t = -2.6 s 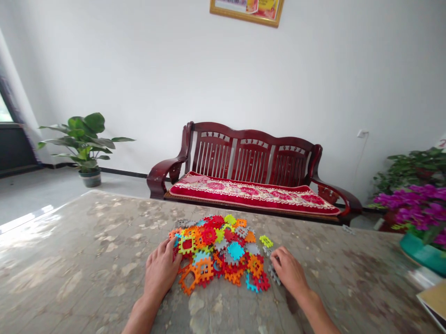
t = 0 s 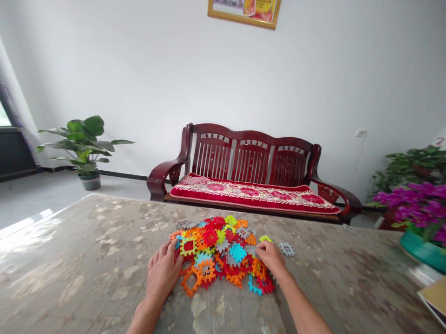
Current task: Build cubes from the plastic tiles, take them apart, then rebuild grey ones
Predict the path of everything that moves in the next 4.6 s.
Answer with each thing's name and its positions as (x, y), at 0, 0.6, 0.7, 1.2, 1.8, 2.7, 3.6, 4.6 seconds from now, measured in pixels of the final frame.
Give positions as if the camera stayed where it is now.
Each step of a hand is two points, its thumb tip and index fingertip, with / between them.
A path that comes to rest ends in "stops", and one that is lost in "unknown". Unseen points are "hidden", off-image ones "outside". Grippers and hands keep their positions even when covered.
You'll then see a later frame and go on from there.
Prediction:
solid grey tile: (252, 250) (288, 258) (291, 261) (290, 260) (287, 248) stops
grey window tile: (242, 233) (242, 233) (242, 233) (242, 233) (242, 233) (242, 233) (247, 231) (277, 256)
right hand: (259, 250)/(257, 251) (296, 260)/(291, 251) (300, 267)/(294, 256) (293, 268)/(291, 257) (287, 253)/(293, 242) (287, 251)/(288, 240) (251, 239)/(248, 222) (285, 261)/(275, 245)

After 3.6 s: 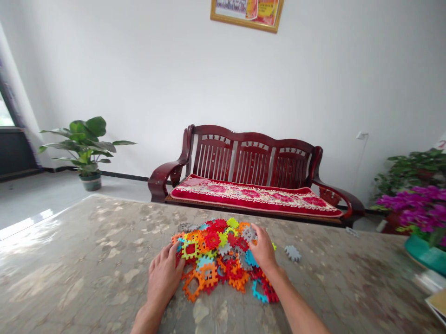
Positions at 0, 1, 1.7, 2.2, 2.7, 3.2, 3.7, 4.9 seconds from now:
grey window tile: (249, 234) (279, 259) hidden hidden (283, 260) stops
grey window tile: hidden hidden (249, 233) (251, 231) (272, 239) (277, 243) (275, 272) (293, 252)
solid orange tile: (253, 243) (253, 243) (254, 245) (254, 246) (274, 251) (275, 260) (265, 269) (265, 269)
right hand: (253, 242)/(250, 225) (287, 265)/(277, 248) (249, 236)/(251, 235) (252, 237)/(252, 236) (273, 240)/(273, 240) (277, 250)/(276, 248) (271, 260)/(270, 257) (294, 261)/(292, 248)

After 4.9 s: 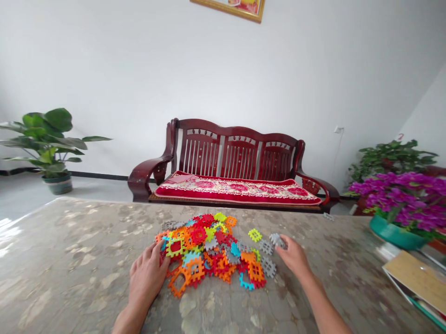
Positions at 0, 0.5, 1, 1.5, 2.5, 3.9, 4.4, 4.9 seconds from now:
grey window tile: hidden hidden hidden (234, 258) (239, 252) (269, 243) (277, 240) (277, 240)
solid blue tile: (235, 250) (235, 250) (235, 250) (235, 250) (234, 259) (239, 262) stops
right hand: (278, 248)/(277, 236) (275, 241)/(279, 231) (276, 241)/(280, 230) (245, 256)/(243, 236) (241, 262)/(240, 243) (274, 250)/(272, 229) (275, 265)/(271, 245) (283, 280)/(275, 260)

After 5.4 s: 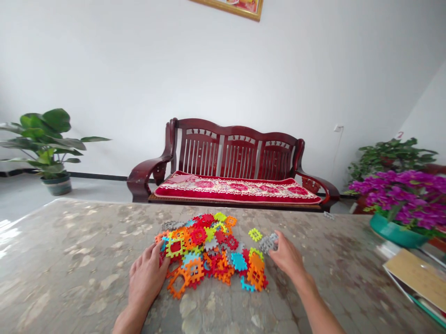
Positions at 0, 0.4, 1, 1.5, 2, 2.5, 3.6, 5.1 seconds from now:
solid grey tile: (210, 244) (210, 244) (210, 245) (229, 238) (256, 238) (277, 238) (286, 239) (286, 241)
right hand: (275, 250)/(275, 233) (255, 250)/(252, 235) (211, 250)/(215, 225) (237, 246)/(234, 222) unknown

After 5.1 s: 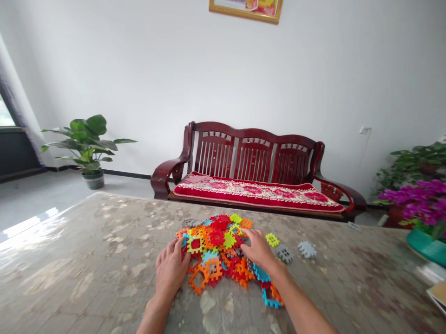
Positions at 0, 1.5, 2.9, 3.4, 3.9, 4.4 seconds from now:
solid blue tile: (261, 273) hidden hidden (269, 270) stops
lime green frame tile: (195, 243) (195, 243) (206, 262) (204, 264) (204, 264) hidden
left hand: (184, 252)/(183, 239) (183, 253)/(185, 239) (193, 257)/(202, 247) (194, 253)/(198, 247) (187, 253)/(193, 245) (204, 258)/(205, 243)
right hand: (246, 247)/(239, 232) (239, 262)/(229, 252) (264, 247)/(262, 237) (278, 271)/(276, 260) (243, 266)/(237, 250) (229, 254)/(223, 235)

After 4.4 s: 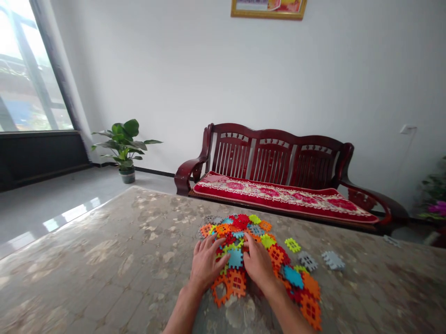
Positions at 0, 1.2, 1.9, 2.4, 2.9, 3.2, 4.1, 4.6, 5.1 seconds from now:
grey window tile: hidden hidden (253, 248) (254, 246) (292, 239) (333, 257) stops
lime green frame tile: hidden (229, 237) (236, 244) stops
left hand: (225, 254)/(225, 240) (217, 252)/(220, 245) (217, 250)/(219, 245) (218, 250)/(219, 244) (217, 250)/(218, 244) (217, 249)/(217, 244) (217, 248)/(217, 243) (208, 245)/(212, 240) (205, 245)/(210, 239)
right hand: (249, 253)/(243, 234) (239, 247)/(228, 243) (259, 244)/(256, 237) (255, 252)/(254, 232) (292, 246)/(296, 231) (339, 261)/(346, 248) (303, 256)/(297, 243) (254, 233)/(249, 221) (227, 233)/(225, 221)

